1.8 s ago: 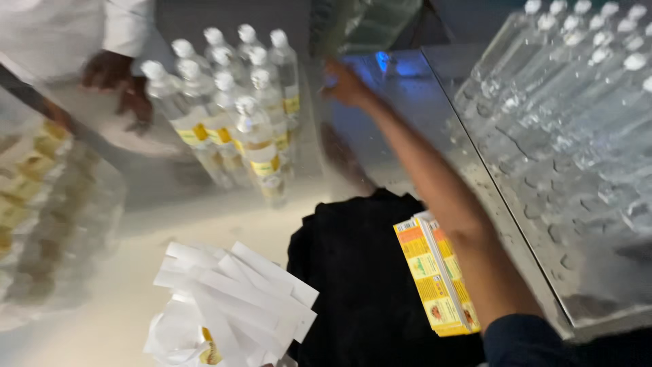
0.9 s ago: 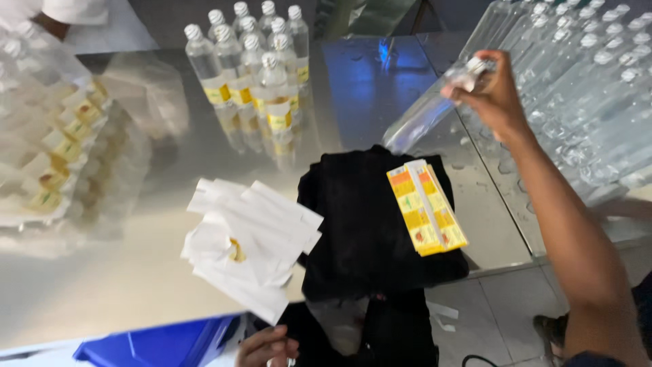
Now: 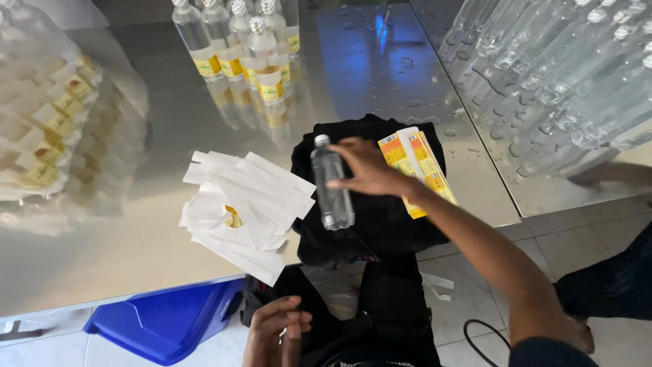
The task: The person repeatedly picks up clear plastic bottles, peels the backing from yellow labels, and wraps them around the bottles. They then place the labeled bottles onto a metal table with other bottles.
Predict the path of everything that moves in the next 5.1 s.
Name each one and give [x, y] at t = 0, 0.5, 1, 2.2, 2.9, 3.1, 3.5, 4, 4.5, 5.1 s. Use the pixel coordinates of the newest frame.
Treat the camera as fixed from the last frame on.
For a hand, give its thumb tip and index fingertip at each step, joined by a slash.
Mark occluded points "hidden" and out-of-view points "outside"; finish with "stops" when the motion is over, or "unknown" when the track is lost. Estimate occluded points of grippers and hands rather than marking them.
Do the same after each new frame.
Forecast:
clear plastic bottle: [332, 185] [352, 185] stops
yellow bottle label: hidden hidden [405, 179] [429, 303] [393, 259] [378, 263] [401, 268] [418, 264] [389, 248] [574, 307]
white label backing strip: hidden hidden hidden hidden hidden hidden hidden hidden [347, 231] [273, 185]
left hand: [292, 325]/[297, 319] [314, 313]/[320, 311] [331, 305]/[338, 303] [422, 270]/[431, 263] [388, 245]/[382, 229] [385, 244]/[371, 225] [416, 263]/[409, 240] [414, 278]/[417, 265] [320, 227]/[327, 223] [238, 173]/[236, 177]
right hand: [331, 187]/[329, 147] [381, 188]/[388, 167] [423, 228]/[413, 214] [445, 269]/[440, 258] [451, 289]/[449, 287] [456, 296]/[450, 287] [441, 270]/[436, 265] [415, 277]/[413, 272] [422, 267]/[419, 260] [621, 326]/[614, 313]

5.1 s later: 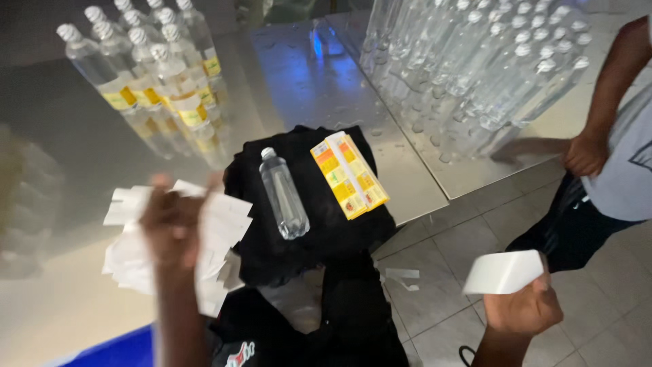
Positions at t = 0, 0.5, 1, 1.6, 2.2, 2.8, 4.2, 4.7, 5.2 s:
clear plastic bottle: [283, 195] [283, 195] [283, 195] [283, 195] [283, 195] [283, 195] [283, 195] [286, 189] [298, 234]
yellow bottle label: [503, 272] [474, 280] [478, 272] [427, 263] [285, 244] [303, 259] [295, 210] [312, 217] [322, 264]
left hand: [163, 196]/[161, 202] [343, 140]/[322, 161] [384, 124]/[401, 104] [418, 304]/[420, 249] [269, 245]/[262, 234] [299, 267]/[271, 224] [283, 218]/[271, 210] [262, 221]/[247, 203] [321, 245]/[281, 216]
right hand: [537, 281]/[530, 271] [526, 285]/[525, 292] [522, 279]/[513, 288] [450, 274]/[442, 266] [327, 302]/[313, 308] [316, 259]/[317, 249] [310, 207]/[316, 202] [315, 240]/[347, 189] [310, 269]/[328, 209]

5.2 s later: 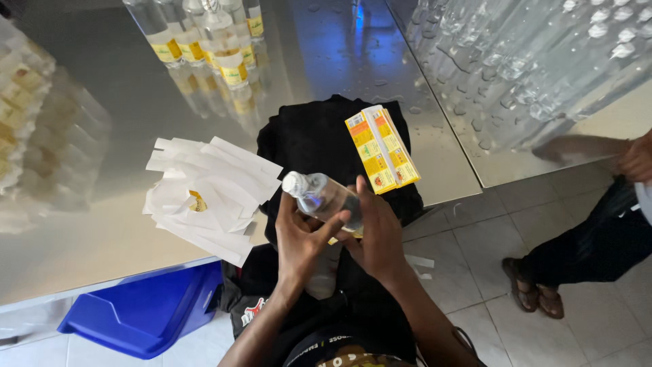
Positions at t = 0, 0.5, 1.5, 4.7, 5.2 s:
clear plastic bottle: [324, 201] [375, 188] [336, 133] hidden hidden
yellow bottle label: [344, 233] [343, 215] [312, 165] hidden hidden
left hand: [346, 215]/[309, 184] [386, 221]/[353, 168] [322, 213]/[291, 183] unknown
right hand: [333, 237]/[356, 181] [350, 210]/[384, 168] [341, 141]/[324, 115] [344, 175]/[340, 144] [392, 207]/[378, 186]

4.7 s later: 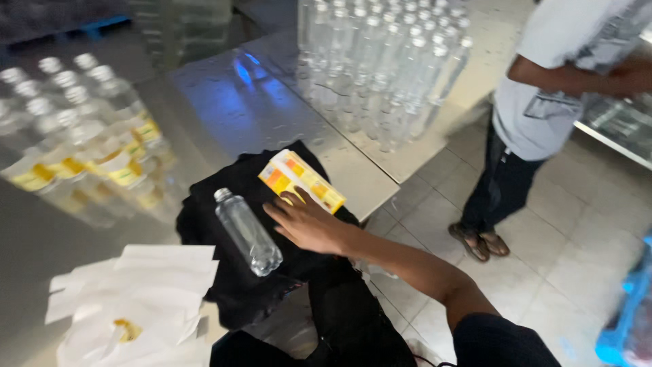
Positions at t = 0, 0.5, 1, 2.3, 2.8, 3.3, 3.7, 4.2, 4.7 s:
yellow bottle label: hidden [297, 192] [311, 209] [328, 283] [284, 300] [300, 272] [312, 274] [274, 253] [311, 194]
white label backing strip: hidden hidden hidden hidden hidden hidden hidden [214, 274] [117, 306]
right hand: [280, 230]/[264, 203] [335, 239]/[315, 226] [354, 224]/[349, 215] [322, 258]/[317, 261] [349, 277]/[341, 276] [327, 260]/[323, 258] [311, 295]/[306, 296] [302, 251]/[301, 249] [336, 194]/[334, 188]

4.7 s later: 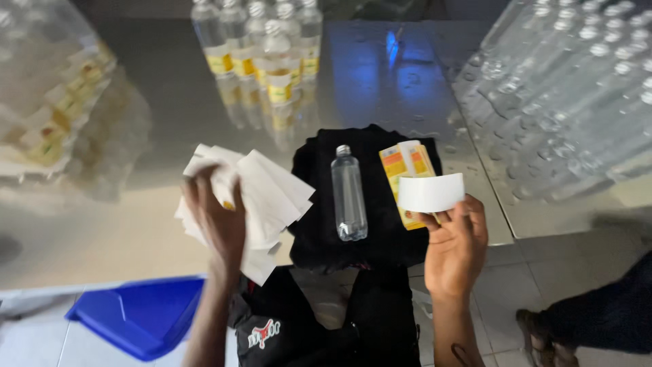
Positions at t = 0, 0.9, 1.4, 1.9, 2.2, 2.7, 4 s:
clear plastic bottle: [348, 195] [348, 195] [348, 195] [348, 195] [348, 195] [348, 195] [335, 233]
yellow bottle label: [431, 193] [370, 218] [357, 234] [357, 223] [353, 207] [353, 210] [363, 249]
left hand: [240, 180]/[226, 168] [372, 248]/[350, 220] [346, 242]/[335, 198] [336, 230]/[339, 232] [335, 211]/[326, 202] [336, 216]/[329, 211] [344, 233]/[310, 207]
right hand: [463, 207]/[462, 200] [398, 252]/[388, 215] [358, 231]/[362, 221] [381, 217]/[383, 212] [373, 202]/[379, 208] [369, 201]/[375, 207] [353, 264]/[383, 227]

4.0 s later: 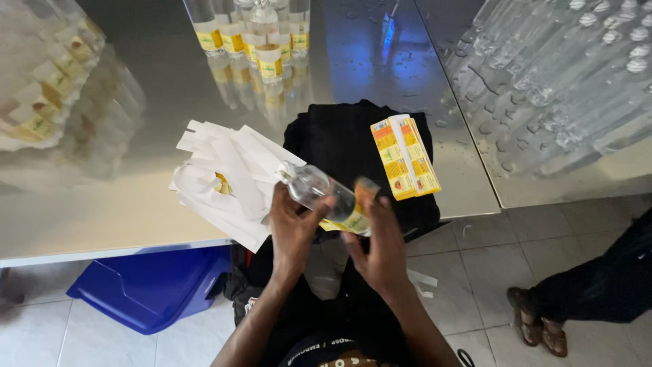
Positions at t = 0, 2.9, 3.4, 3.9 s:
clear plastic bottle: [324, 197] [303, 24] stops
clear plastic bottle: hidden [473, 13] [356, 155] [322, 157]
yellow bottle label: [351, 213] [303, 48] stops
right hand: [343, 230]/[371, 194] [473, 8]/outside [351, 113]/[366, 110] [325, 138]/[332, 120]

